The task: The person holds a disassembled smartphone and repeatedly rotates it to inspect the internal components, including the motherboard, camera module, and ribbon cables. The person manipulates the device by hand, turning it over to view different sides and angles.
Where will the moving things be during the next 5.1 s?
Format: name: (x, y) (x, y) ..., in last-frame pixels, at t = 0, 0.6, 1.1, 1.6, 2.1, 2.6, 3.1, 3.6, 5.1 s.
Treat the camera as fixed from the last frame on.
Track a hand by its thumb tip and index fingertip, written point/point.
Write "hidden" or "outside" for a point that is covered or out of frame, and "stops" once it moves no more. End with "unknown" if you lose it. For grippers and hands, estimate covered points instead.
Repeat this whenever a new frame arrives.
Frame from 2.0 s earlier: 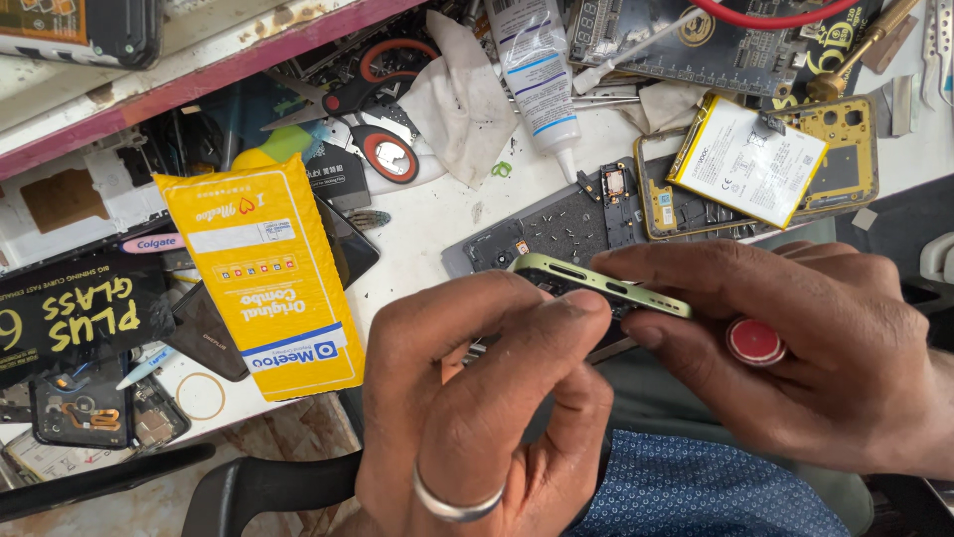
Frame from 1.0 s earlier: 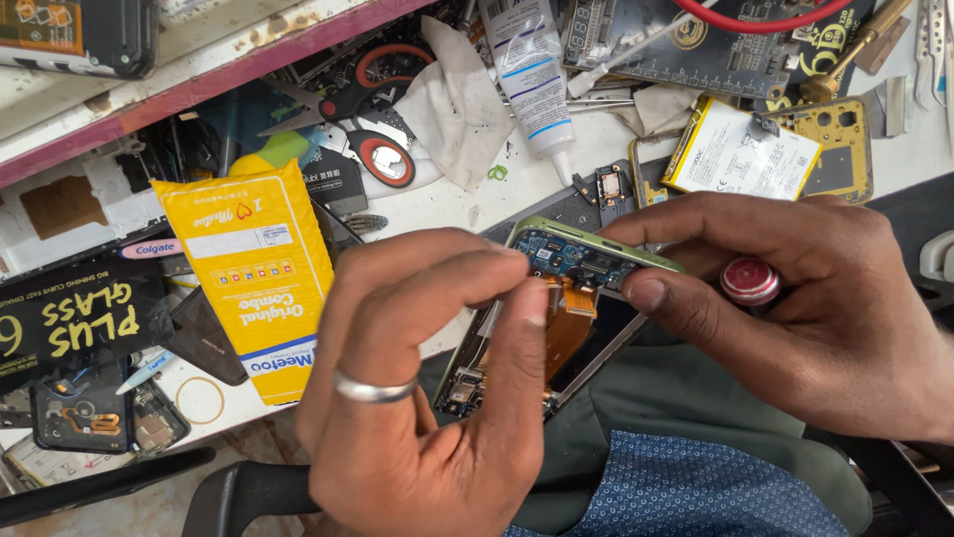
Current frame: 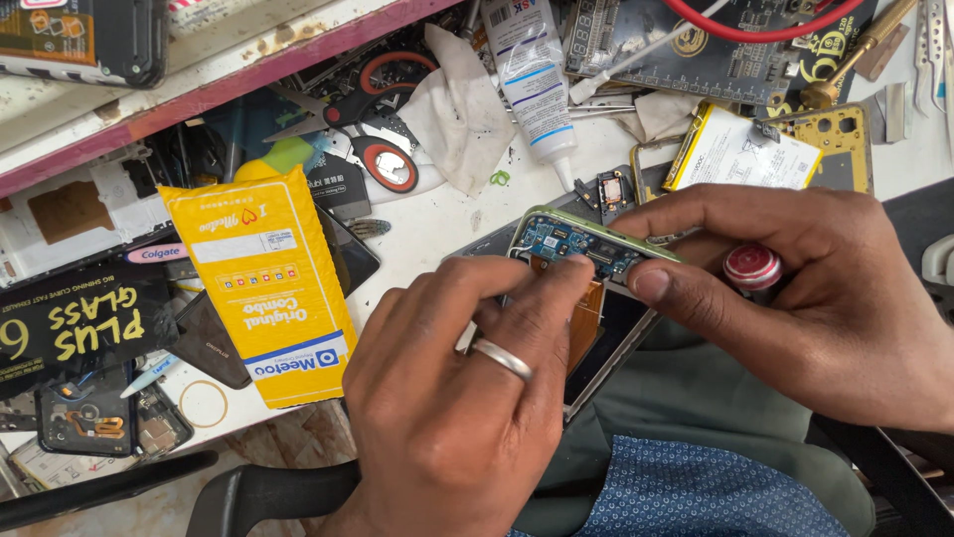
green disassembled smartphone: (581, 303) (585, 292) (588, 287) (597, 331) (610, 288) (610, 294) (609, 314) (604, 318) (619, 321)
red-capped screwdriver: (753, 270) (734, 283) (739, 295) (749, 279) (766, 233) (768, 243) (777, 228) (765, 236) (731, 266)
tiny black phone part: hidden hidden hidden (578, 318) (599, 355) (680, 466) hidden hidden hidden
left hand: (554, 307)/(569, 259) (568, 306)/(563, 274) (569, 305)/(556, 278) (575, 334)/(549, 334) (574, 370)/(608, 383) (650, 462)/(644, 510) (553, 311)/(568, 283) (567, 287)/(543, 255) (594, 315)/(578, 300)
right hand: (648, 284)/(629, 241) (633, 296)/(610, 242) (636, 300)/(611, 237) (654, 292)/(626, 238) (667, 250)/(642, 215) (667, 270)/(638, 235) (673, 254)/(648, 228) (663, 262)/(638, 228) (649, 334)/(625, 301)

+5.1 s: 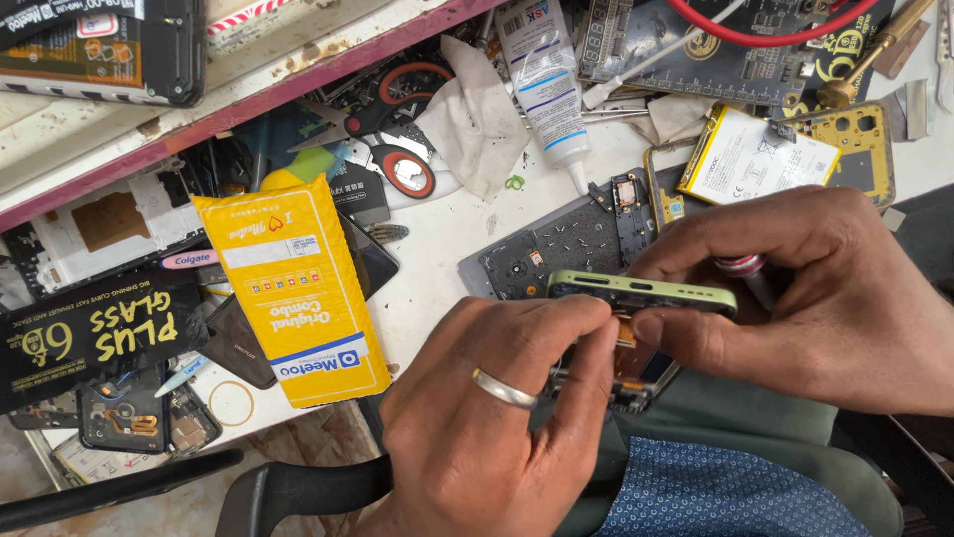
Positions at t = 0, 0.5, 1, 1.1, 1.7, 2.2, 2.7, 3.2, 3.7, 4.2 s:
green disassembled smartphone: (630, 325) (655, 329) (660, 330) (659, 331) (648, 336) (642, 333) (648, 332) (648, 332) (653, 327) (655, 328)
red-capped screwdriver: (744, 270) (750, 264) (765, 267) (765, 269) (765, 271) (758, 239) (759, 266) (759, 271) (776, 281) (786, 290)
left hand: (605, 320)/(587, 305) (633, 326)/(591, 286) (621, 332)/(585, 287) (624, 336)/(587, 291) (618, 328)/(587, 298) (644, 350)/(602, 261) (626, 334)/(602, 293) (621, 330)/(605, 304) (631, 337)/(610, 304) (626, 335)/(611, 310)
right hand: (662, 338)/(637, 306) (678, 332)/(664, 306) (692, 335)/(673, 313) (693, 337)/(670, 316) (678, 337)/(661, 308) (683, 313)/(670, 284) (679, 341)/(662, 312) (677, 346)/(661, 323) stops

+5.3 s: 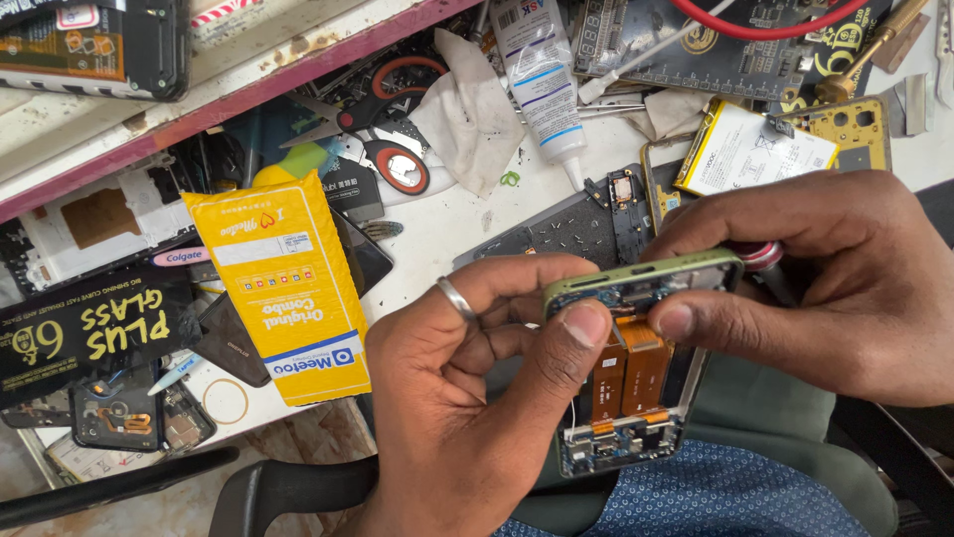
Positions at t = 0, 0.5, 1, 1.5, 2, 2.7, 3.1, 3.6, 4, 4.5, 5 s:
green disassembled smartphone: (630, 361) (645, 343) (642, 316) (638, 312) (636, 317) (632, 346) (634, 366) (647, 389) (638, 392) (623, 399) (601, 346)
red-capped screwdriver: (765, 261) (759, 254) (750, 258) (740, 258) (731, 266) (736, 249) (736, 246) (735, 237) (744, 253) hidden hidden
left hand: (590, 319)/(581, 278) (601, 328)/(588, 290) (608, 336)/(590, 298) (605, 333)/(586, 293) (612, 334)/(591, 292) (609, 338)/(593, 259) (595, 328)/(589, 287) (586, 328)/(588, 297) (587, 333)/(578, 314) (580, 332)/(572, 327) (550, 302)/(564, 270)
right hand: (672, 323)/(649, 301) (662, 331)/(640, 288) (657, 330)/(640, 306) (659, 325)/(639, 309) (642, 329)/(655, 326) (662, 274)/(633, 267) (664, 278)/(637, 281) (646, 282)/(636, 286) (657, 310)/(653, 309) (669, 371)/(637, 350) (686, 264)/(643, 284)

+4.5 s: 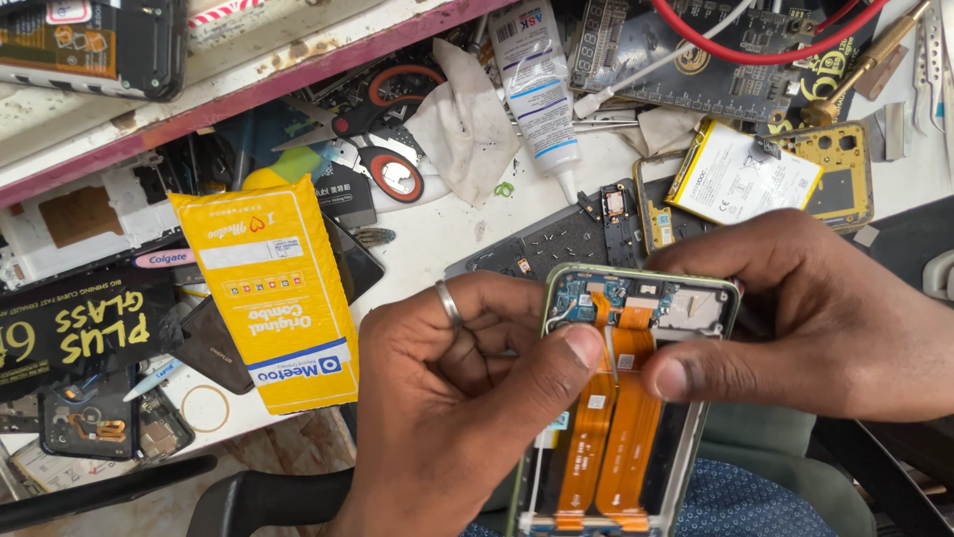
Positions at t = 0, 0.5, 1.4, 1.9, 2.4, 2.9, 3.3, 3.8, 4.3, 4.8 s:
green disassembled smartphone: (619, 410) (597, 357) (596, 367) (578, 303) (567, 309) (566, 309) (564, 314) (578, 306) stops
red-capped screwdriver: hidden hidden (701, 313) (695, 298) (677, 351) (678, 359) (674, 360) (696, 311) (698, 316) (695, 338)
left hand: (578, 343)/(569, 337) (548, 312)/(562, 281) (570, 310)/(558, 243) (556, 296)/(484, 235) (561, 322)/(596, 283) (564, 328)/(602, 285) (561, 335)/(606, 284) (525, 311)/(556, 239) (507, 286)/(516, 225) (505, 293)/(509, 222)
right hand: (663, 383)/(631, 361) (680, 277)/(637, 295) (643, 389)/(648, 362) (629, 369)/(644, 336) (614, 408)/(612, 344) (627, 412)/(616, 346) (627, 415)/(631, 358) (604, 363)/(631, 336) (621, 369)/(617, 317) (636, 385)/(664, 355)

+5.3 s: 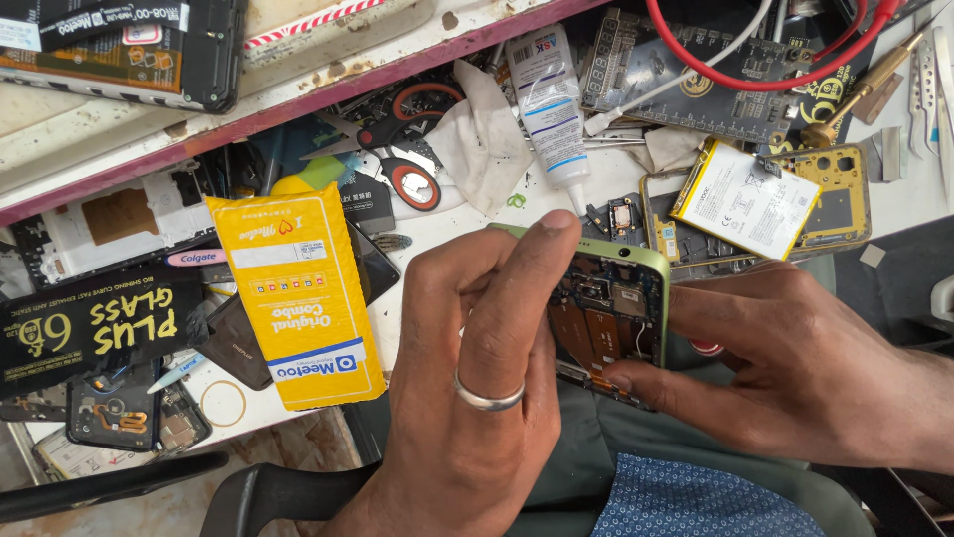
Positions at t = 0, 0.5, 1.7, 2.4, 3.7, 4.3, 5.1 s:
green disassembled smartphone: (593, 316) (592, 317) (589, 313) (626, 349) (643, 308) (649, 297) (648, 297)
red-capped screwdriver: (708, 348) (707, 343) (695, 307) hidden hidden hidden (780, 381)
left hand: (530, 298)/(552, 233) (530, 294)/(551, 227) (545, 301)/(552, 238) (643, 424)/(649, 342) (563, 374)/(591, 310) (568, 356)/(597, 320) (614, 402)/(614, 350)
right hand: (642, 391)/(682, 368) (644, 384)/(669, 355) (626, 365)/(619, 332) (642, 313)/(644, 345) (663, 300)/(651, 322) (669, 283)/(655, 309) (674, 237)/(684, 310)

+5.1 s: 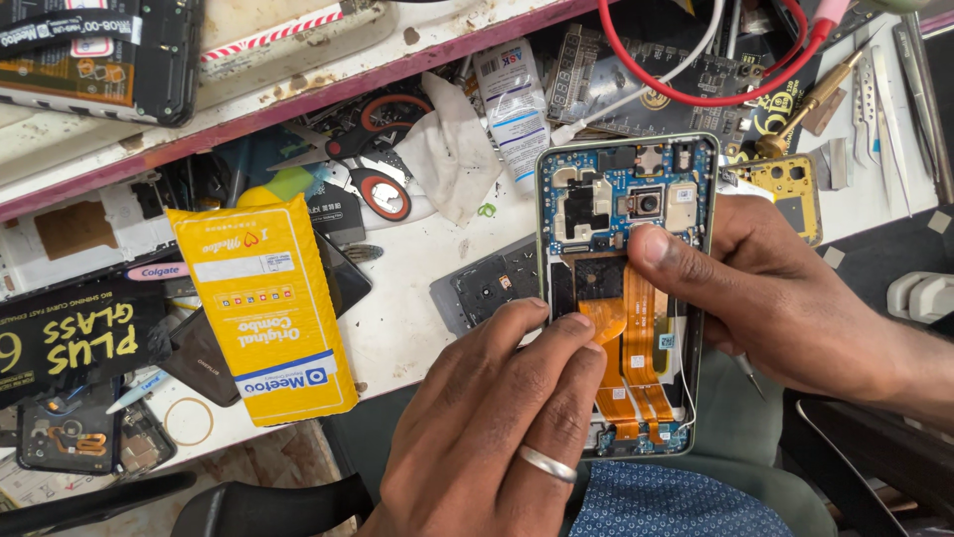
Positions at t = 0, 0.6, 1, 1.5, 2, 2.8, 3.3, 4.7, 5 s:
green disassembled smartphone: (622, 295) (633, 279) (642, 259) (646, 268) (628, 287) (629, 263) (633, 250) (645, 281) (639, 294)
red-capped screwdriver: (748, 373) (751, 358) (755, 347) (761, 361) hidden hidden hidden (755, 353) hidden
left hand: (592, 395)/(590, 344) (608, 392)/(589, 361) (604, 389)/(591, 379) (612, 355)/(623, 290) (578, 369)/(592, 313) (567, 395)/(590, 338) (599, 437)/(613, 391) (614, 385)/(595, 335) (595, 377)/(582, 356)
right hand: (645, 239)/(658, 309) (661, 218)/(672, 298) (669, 211)/(666, 276) (674, 249)/(686, 310) (639, 285)/(643, 318) (637, 249)/(649, 288) (647, 246)/(666, 272) (672, 249)/(688, 303) (647, 273)/(653, 309)

